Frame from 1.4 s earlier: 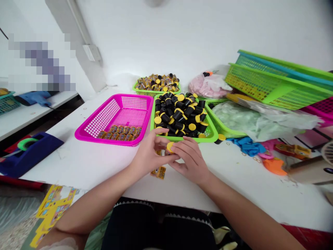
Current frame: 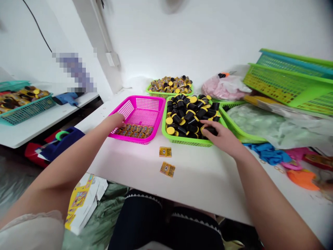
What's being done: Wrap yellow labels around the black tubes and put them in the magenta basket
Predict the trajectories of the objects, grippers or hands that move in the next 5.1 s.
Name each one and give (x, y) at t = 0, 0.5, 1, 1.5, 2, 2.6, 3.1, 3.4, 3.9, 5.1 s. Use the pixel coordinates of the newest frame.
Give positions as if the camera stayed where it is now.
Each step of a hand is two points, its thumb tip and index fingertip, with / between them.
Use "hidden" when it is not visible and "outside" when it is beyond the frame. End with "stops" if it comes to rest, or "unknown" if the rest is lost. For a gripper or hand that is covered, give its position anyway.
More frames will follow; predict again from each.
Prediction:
black tube with yellow cap: (210, 129) (215, 129) (204, 135) (205, 140) (195, 147) (188, 146) (182, 147) (182, 152) (180, 150) hidden
yellow label: (168, 169) (170, 175) (179, 163) (186, 146) (183, 145) (180, 149) (180, 146) (181, 153) hidden hidden
left hand: (124, 124)/(125, 122) (171, 202)/(170, 178) (171, 164)/(179, 166) (188, 146)/(186, 152) (180, 145)/(179, 155) (189, 156)/(192, 141) (189, 152)/(168, 121) (194, 159)/(180, 129) (186, 157)/(181, 127) (156, 120)/(156, 120)
right hand: (203, 130)/(201, 123) (211, 129)/(215, 123) (201, 138)/(206, 136) (208, 138)/(205, 132) (200, 141)/(195, 141) (189, 152)/(191, 142) (187, 154)/(184, 146) (183, 159)/(180, 147) (181, 159)/(176, 149) (208, 125)/(212, 120)

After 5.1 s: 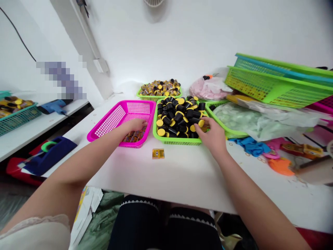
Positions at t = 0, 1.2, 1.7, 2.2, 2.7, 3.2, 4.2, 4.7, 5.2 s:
black tube with yellow cap: (200, 124) (203, 127) (191, 136) (181, 146) (176, 145) (171, 150) (134, 121) hidden hidden
thin stack of yellow labels: (158, 153) (165, 158) stops
yellow label: hidden hidden (175, 146) (173, 147) (173, 146) (170, 153) (134, 122) hidden hidden
magenta basket: (125, 122) (125, 122) (125, 122) (125, 122) (125, 122) (125, 122) (125, 122) (124, 125) (122, 131)
left hand: (147, 123)/(147, 123) (165, 163)/(172, 159) (175, 139)/(177, 138) (180, 155)/(172, 123) (182, 152)/(155, 121) (180, 158)/(182, 133) (139, 121)/(137, 122) (142, 130)/(140, 130) (139, 127)/(139, 122)
right hand: (195, 124)/(199, 119) (199, 126)/(202, 119) (196, 137)/(192, 131) (183, 152)/(182, 142) (191, 139)/(183, 146) (170, 158)/(169, 144) (195, 130)/(197, 126) stops

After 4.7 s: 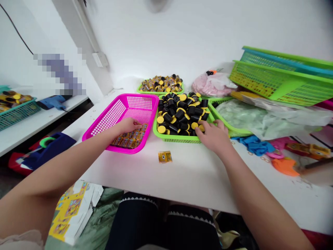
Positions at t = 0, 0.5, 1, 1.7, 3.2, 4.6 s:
black tube with yellow cap: (201, 129) (202, 129) (204, 124) (194, 132) (176, 150) (131, 127)
thin stack of yellow labels: (165, 157) (165, 157) (164, 157) (177, 148) hidden (163, 157)
yellow label: hidden hidden hidden hidden (176, 154) (132, 128)
magenta basket: (124, 122) (121, 128) stops
left hand: (142, 126)/(140, 127) (139, 124)/(139, 119) (162, 165)/(174, 160) (185, 151)/(185, 145) (181, 154)/(169, 129) (136, 127)/(134, 125)
right hand: (196, 127)/(199, 124) (199, 128)/(200, 123) (201, 126)/(207, 115) (194, 134)/(197, 127) (175, 161)/(173, 143) (196, 129)/(196, 128)

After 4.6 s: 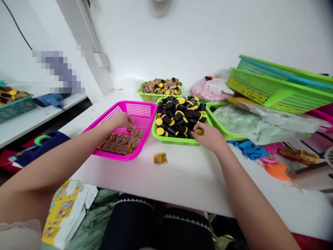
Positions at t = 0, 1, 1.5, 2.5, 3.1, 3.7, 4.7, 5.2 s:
black tube with yellow cap: (199, 132) (202, 131) (202, 130) (191, 142) (189, 145) (178, 149) (172, 148) (170, 150)
thin stack of yellow labels: (160, 158) (159, 191) (163, 159) stops
yellow label: hidden hidden hidden (175, 144) (174, 145) (175, 151) (170, 152) (167, 153)
left hand: (135, 128)/(133, 126) (160, 214)/(167, 200) (164, 167)/(173, 159) (171, 136)/(174, 144) (169, 136)/(174, 146) unknown
right hand: (193, 132)/(194, 131) (198, 130)/(197, 126) (199, 130)/(198, 125) (195, 140)/(192, 136) (190, 143)/(187, 139) (181, 153)/(171, 142) (173, 157)/(170, 143) (172, 160)/(169, 148)

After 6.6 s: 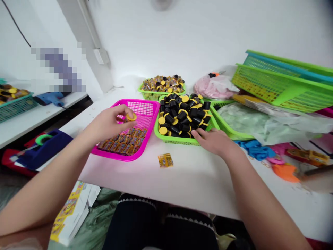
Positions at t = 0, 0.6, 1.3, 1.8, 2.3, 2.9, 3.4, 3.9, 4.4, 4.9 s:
black tube with yellow cap: (129, 118) (124, 124) hidden hidden hidden hidden hidden hidden hidden hidden
black tube with yellow cap: hidden hidden (210, 125) (221, 131) (219, 135) (209, 138) (227, 137) (307, 138) (208, 141) (209, 138)
thin stack of yellow labels: (165, 160) (165, 160) (163, 159) (192, 160) (185, 152) (183, 151) (185, 156) stops
left hand: (136, 124)/(132, 120) (128, 125)/(128, 120) (159, 168)/(176, 165) (190, 164)/(191, 162) (185, 154)/(186, 149) (182, 150)/(185, 148) (185, 154)/(188, 154) (185, 156)/(190, 154) (185, 155)/(188, 150) (185, 155)/(189, 151)
right hand: (192, 133)/(195, 136) (199, 129)/(198, 132) (208, 127)/(209, 115) (229, 123)/(230, 114) (228, 126)/(220, 123) (220, 129)/(216, 119) (237, 135)/(253, 115) (324, 116)/(304, 118) (214, 128)/(212, 123) (213, 124)/(212, 125)

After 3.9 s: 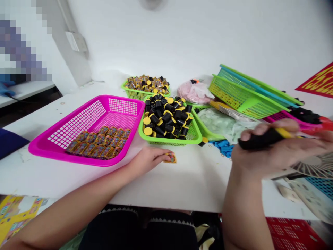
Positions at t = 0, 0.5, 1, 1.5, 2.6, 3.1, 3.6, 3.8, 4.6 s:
black tube with yellow cap: (264, 138) (191, 141) (192, 138) (204, 130) (178, 139) (174, 141) (165, 149) (166, 154) (155, 155)
thin stack of yellow labels: (170, 158) (170, 156) (169, 156) (170, 159) (151, 163) (151, 163) hidden hidden hidden
yellow label: hidden hidden hidden hidden (167, 147) (165, 146) (161, 150) (164, 159) hidden
left hand: (170, 157)/(174, 154) (170, 155)/(173, 150) (169, 155)/(173, 151) (171, 158)/(175, 155) (166, 148)/(169, 141) (165, 145)/(168, 139) (168, 157)/(164, 127) (167, 157)/(153, 122) (169, 163)/(160, 130)
right hand: (275, 120)/(262, 121) (197, 129)/(195, 124) (196, 125)/(194, 126) (210, 123)/(210, 118) (183, 136)/(183, 129) (180, 136)/(182, 145) (172, 152)/(172, 153) (175, 156)/(171, 152) (160, 164)/(155, 153)

